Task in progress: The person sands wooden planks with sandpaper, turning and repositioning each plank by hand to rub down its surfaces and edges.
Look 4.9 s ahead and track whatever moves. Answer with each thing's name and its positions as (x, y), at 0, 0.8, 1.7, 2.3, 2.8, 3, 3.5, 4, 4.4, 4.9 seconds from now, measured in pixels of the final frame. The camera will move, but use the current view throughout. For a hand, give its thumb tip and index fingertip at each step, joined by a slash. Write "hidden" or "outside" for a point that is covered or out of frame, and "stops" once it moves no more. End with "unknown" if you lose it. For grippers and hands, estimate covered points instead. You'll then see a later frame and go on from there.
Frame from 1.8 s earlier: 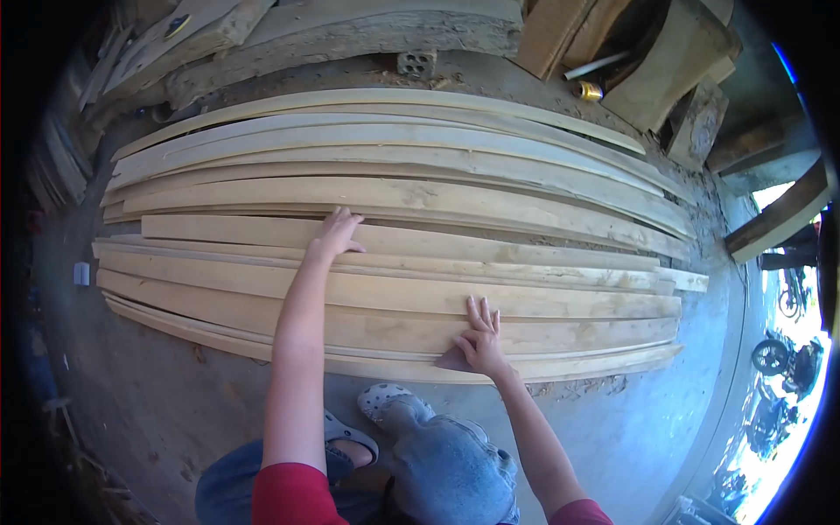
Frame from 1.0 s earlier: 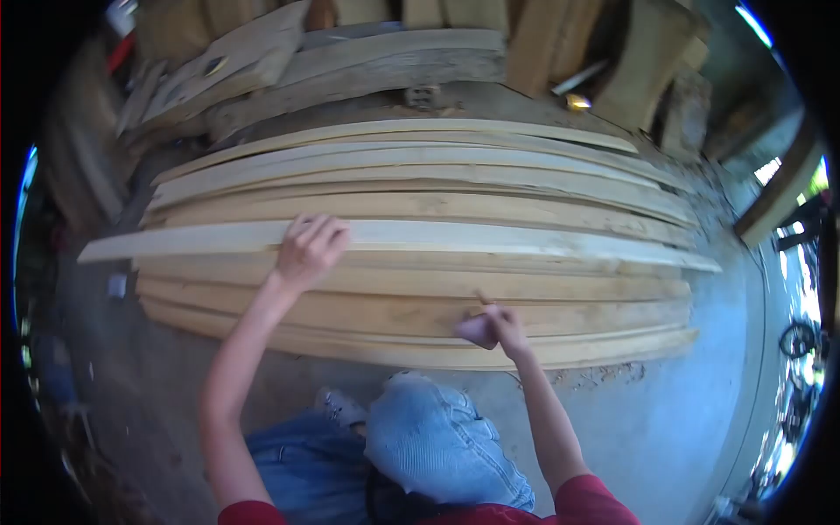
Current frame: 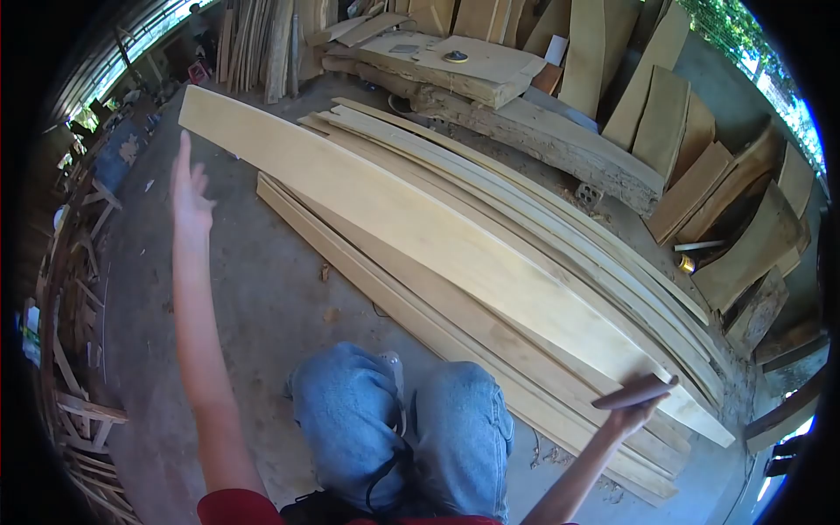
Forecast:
long pale wooden plank: (453, 252) (514, 323) (509, 364) (498, 356) (473, 333) (474, 325) (481, 339) (481, 332) (478, 333) (488, 347)
folded sandpaper sheet: (633, 392) (666, 467) (366, 221) (343, 201) (542, 368) (538, 354) (314, 218) (534, 366) (543, 365) (370, 245)
left hand: (187, 131)/(190, 151) (261, 159)/(319, 133) (279, 218)/(332, 193) (283, 212)/(322, 174) (282, 213)/(337, 187) (284, 217)/(340, 182) (301, 214)/(334, 182) (284, 212)/(334, 178) (275, 209)/(333, 174) (272, 217)/(330, 179)
right hand: (665, 400)/(673, 377) (704, 417)/(707, 406) (309, 217)/(322, 210) (308, 217)/(319, 179) (529, 362)/(539, 322) (515, 351)/(539, 307) (298, 247)/(282, 204) (526, 393)/(514, 349) (522, 358)/(548, 324) (346, 273)/(335, 229)

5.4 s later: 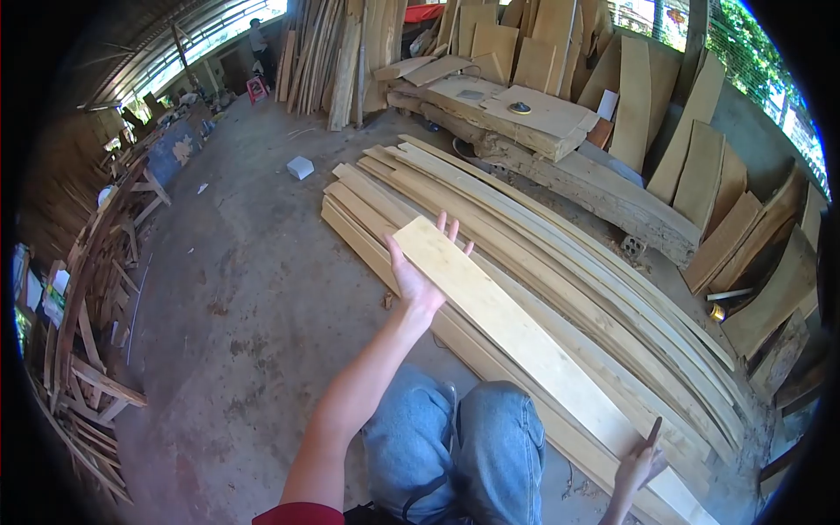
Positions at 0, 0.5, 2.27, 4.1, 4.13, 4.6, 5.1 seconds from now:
long pale wooden plank: (546, 365) (561, 371) (559, 369) (556, 365) (556, 366) (576, 379) (557, 366)
folded sandpaper sheet: (648, 454) (427, 244) (673, 480) (665, 485) (668, 487) (535, 318) (672, 505)
left hand: (382, 236)/(429, 216) (377, 240)/(433, 212) (444, 247)/(438, 211) (383, 227)/(427, 204) (382, 227)/(427, 204) (384, 231)/(428, 207) (393, 224)/(429, 208)
right hand: (642, 445)/(660, 421) (399, 262)/(398, 223) (674, 469)/(683, 452) (660, 490)/(672, 471) (662, 488)/(674, 470) (513, 336)/(516, 295) (663, 490)/(677, 482)

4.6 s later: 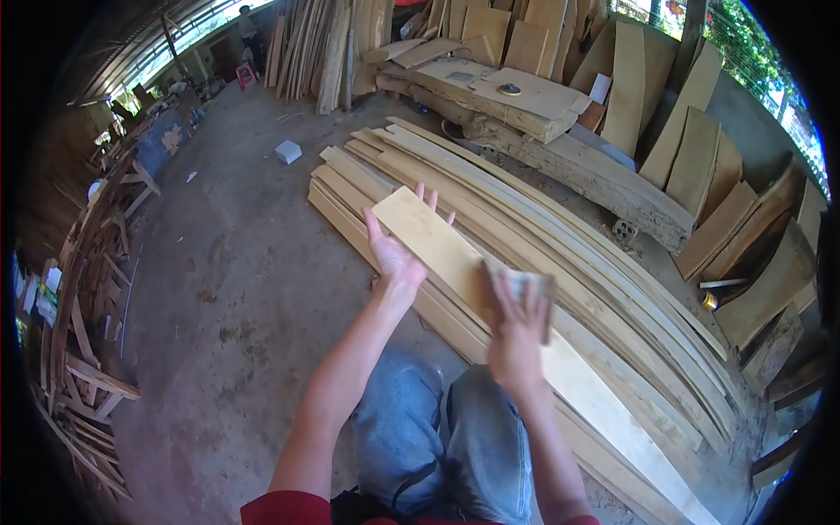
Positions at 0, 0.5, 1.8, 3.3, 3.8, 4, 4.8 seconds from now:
long pale wooden plank: (562, 364) (542, 349) (534, 301) (608, 373) (603, 384) (603, 383) (594, 398)
folded sandpaper sheet: (518, 299) (663, 496) (636, 436) (562, 316) (682, 459) (672, 428) (690, 483)
left hand: (363, 210)/(409, 185) (371, 203)/(410, 186) (491, 248)/(466, 206) (472, 244)/(461, 199) (440, 237)/(441, 202) (437, 233)/(444, 197) (396, 227)/(413, 205)
right hand: (495, 317)/(498, 275) (653, 481)/(668, 473) (663, 445)/(655, 428) (534, 348)/(541, 297) (675, 458)/(684, 443) (662, 428)/(672, 403) (687, 481)/(690, 475)

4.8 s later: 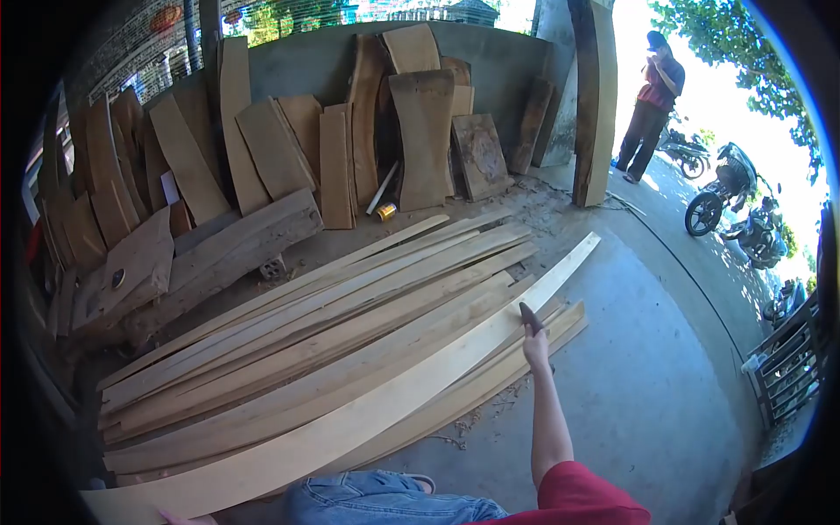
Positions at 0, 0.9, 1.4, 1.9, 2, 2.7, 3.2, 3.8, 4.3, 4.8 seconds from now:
long pale wooden plank: (374, 411) (375, 405) (385, 388) (376, 390) (375, 390) (368, 397) (325, 412) (337, 419) (324, 415) (319, 413)
folded sandpaper sheet: (532, 319) (510, 310) (339, 408) (529, 346) (517, 361) (443, 386) (416, 405) (294, 442) (558, 344) (370, 377)
left hand: (159, 510)/(148, 484) (148, 507)/(136, 484) (140, 497)/(129, 475) (143, 484)/(135, 471) (137, 479)/(128, 464) (153, 497)/(129, 466) (213, 469)/(189, 426) (211, 482)/(195, 440) (218, 457)/(208, 432) (218, 454)/(203, 429)
right hand: (526, 324)/(523, 317) (499, 309)/(494, 303) (359, 441)/(314, 426) (530, 349)/(529, 342) (526, 354)/(523, 352) (460, 349)/(442, 350) (444, 383)/(429, 383) (315, 473)/(275, 463) (556, 347)/(556, 332) (385, 396)/(354, 385)

